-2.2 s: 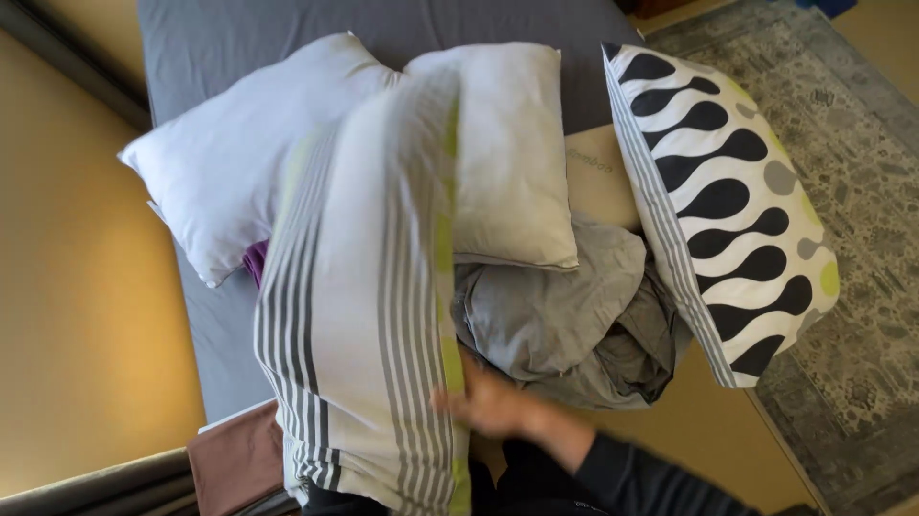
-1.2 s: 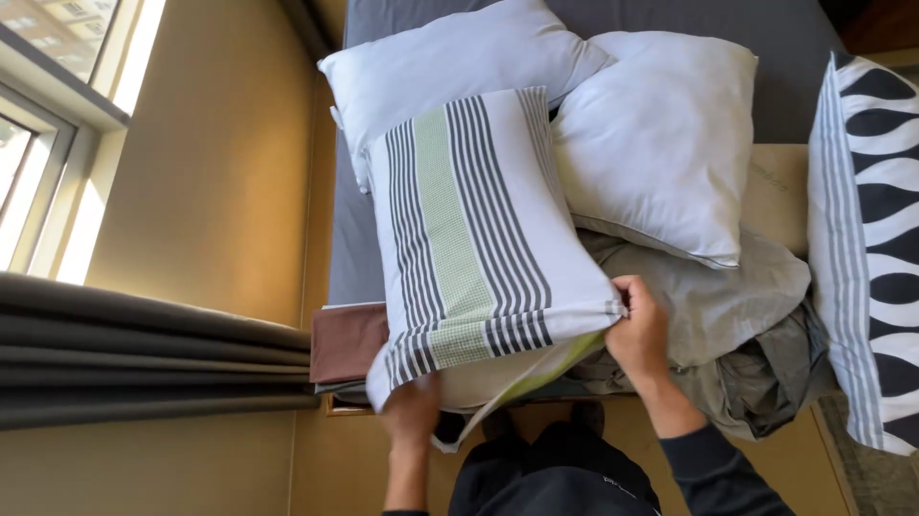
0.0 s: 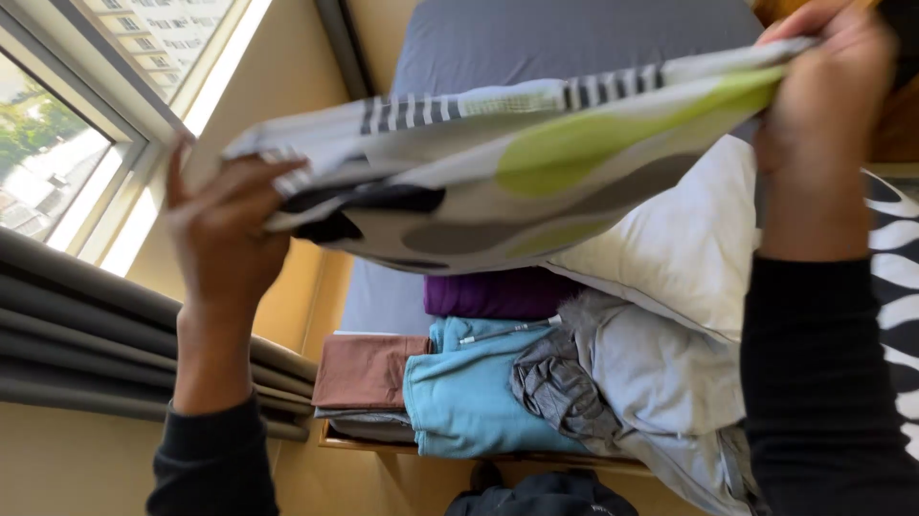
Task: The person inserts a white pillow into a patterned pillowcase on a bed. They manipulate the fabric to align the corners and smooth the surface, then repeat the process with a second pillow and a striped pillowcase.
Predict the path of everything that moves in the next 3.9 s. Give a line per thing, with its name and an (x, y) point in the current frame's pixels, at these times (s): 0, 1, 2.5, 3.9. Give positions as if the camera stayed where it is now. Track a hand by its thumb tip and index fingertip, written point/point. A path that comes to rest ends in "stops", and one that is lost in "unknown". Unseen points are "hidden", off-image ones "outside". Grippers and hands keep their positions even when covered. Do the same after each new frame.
pillow in patterned pillowcase with striped back: (510, 179) (470, 262) (485, 301) (516, 279)
left hand: (316, 190)/(299, 190) (385, 273)/(397, 213) (540, 194)/(525, 207) (343, 243)/(332, 251)
right hand: (798, 44)/(788, 38) (535, 185)/(549, 163) (613, 213)/(599, 234) (796, 83)/(809, 108)

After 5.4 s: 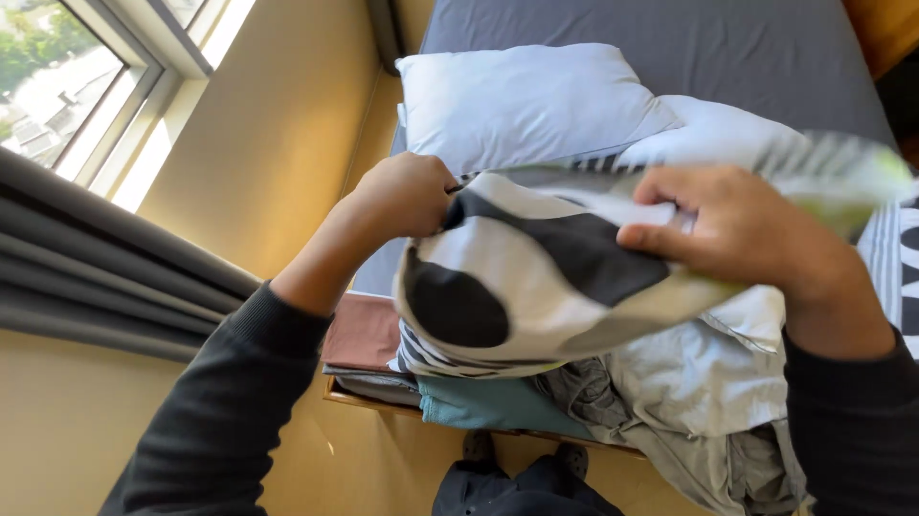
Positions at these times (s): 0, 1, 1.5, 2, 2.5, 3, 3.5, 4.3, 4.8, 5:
pillow in patterned pillowcase with striped back: (560, 272) (519, 242) (607, 214) (509, 295) (621, 245) (603, 247) (576, 228) (553, 242) (574, 248) (597, 256)
left hand: (446, 205)/(447, 205) (597, 162)/(567, 159) unknown
right hand: (630, 229)/(645, 217) (688, 194)/(680, 160) (781, 84)/(744, 79) (537, 200)/(561, 212) (517, 250)/(554, 258) (528, 336)/(550, 331) (652, 241)/(668, 259) (715, 242)/(730, 250) (784, 254)/(769, 272) (877, 257)/(829, 281)

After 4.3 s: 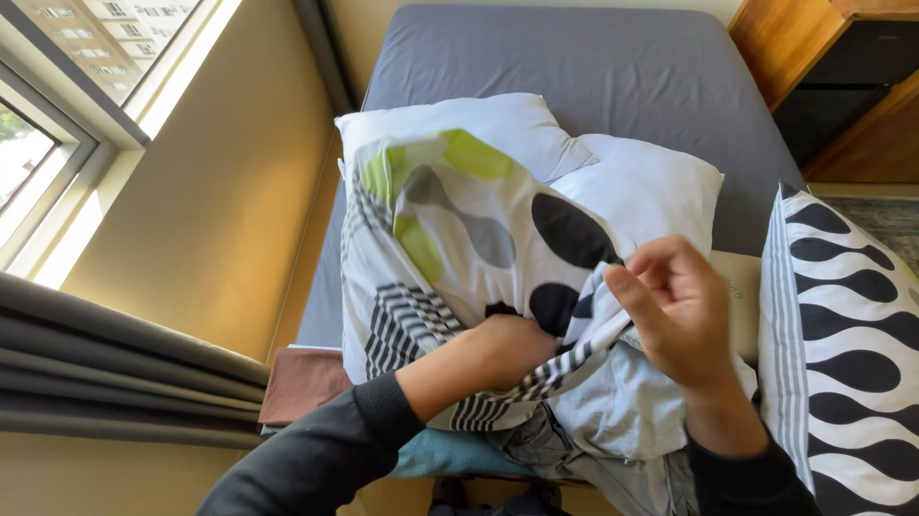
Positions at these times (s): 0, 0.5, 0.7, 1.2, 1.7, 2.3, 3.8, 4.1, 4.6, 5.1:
pillow in patterned pillowcase with striped back: (481, 280) (500, 284) (514, 292) (530, 303) (522, 314) (511, 310) (494, 229) (501, 226) (480, 222) (439, 202)
left hand: (538, 381)/(545, 372) (559, 360)/(515, 361) (411, 226)/(377, 221) (390, 198)/(377, 195) (356, 239)/(362, 235) (340, 316)/(322, 310) (319, 106)/(308, 95) (448, 352)/(411, 323) (403, 352)/(386, 332) (150, 160)/(164, 145)
right hand: (611, 274)/(632, 278) (688, 277)/(680, 295) (765, 276)/(728, 301) (756, 316)/(750, 331) (768, 329)/(757, 346) (752, 273)/(733, 296) (698, 65)/(705, 57) (558, 334)/(580, 315) (541, 288)/(525, 282) outside/(734, 70)

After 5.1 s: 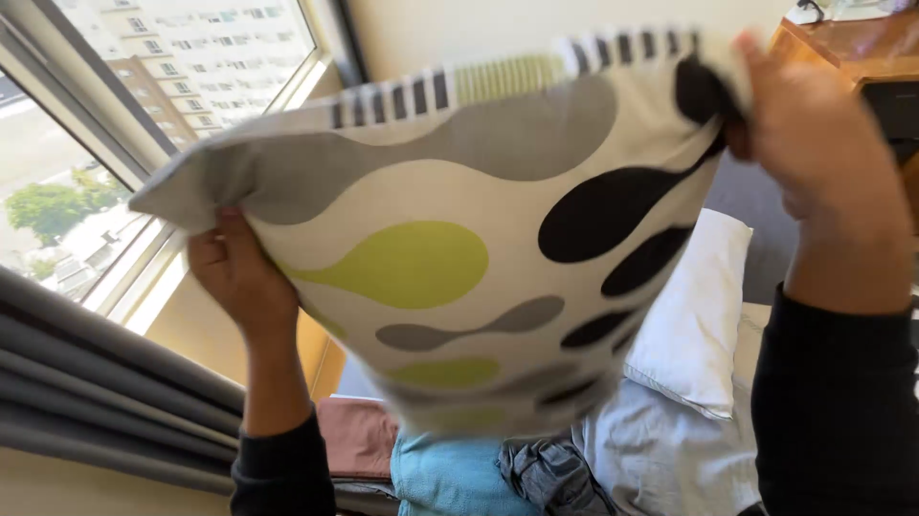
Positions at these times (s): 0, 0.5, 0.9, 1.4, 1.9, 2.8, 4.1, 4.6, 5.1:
pillow in patterned pillowcase with striped back: (474, 244) (469, 379) (485, 375) (471, 252) (478, 291) (483, 345) (478, 335) (465, 335) (464, 304)
left hand: (235, 214)/(245, 202) (310, 304)/(333, 302) (283, 267)/(305, 273) (191, 159)/(230, 196) (246, 102)/(258, 140) (494, 405)/(483, 377) (517, 244)/(511, 250) (510, 239)/(505, 251) (421, 244)/(399, 242)
right hand: (746, 58)/(727, 126) (659, 243)/(655, 230) (657, 176)/(619, 189) (685, 80)/(698, 118) (642, 82)/(644, 86) (531, 407)/(536, 379) (532, 371)/(551, 357) (564, 381)/(558, 401) (519, 269)/(532, 270)

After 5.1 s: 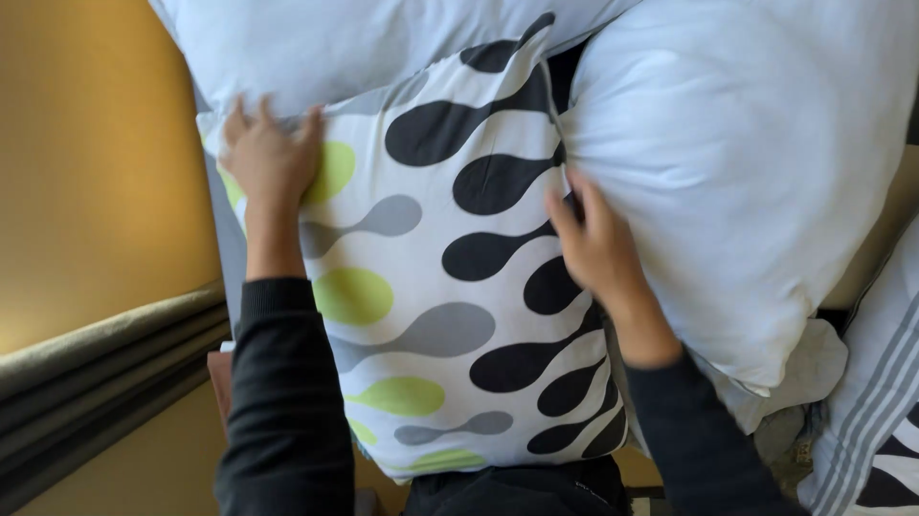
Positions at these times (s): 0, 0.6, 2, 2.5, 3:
pillow in patterned pillowcase with striped back: (438, 265) (458, 266) outside outside outside
plain white pillow: (732, 165) (732, 165) (732, 165) (732, 165) (700, 79)
left hand: (318, 112)/(267, 104) (311, 233)/(321, 217) outside/(699, 515) (786, 422)/(754, 378) (799, 286)/(773, 269)
right hand: (549, 197)/(571, 170) (589, 113)/(616, 82) outside outside outside

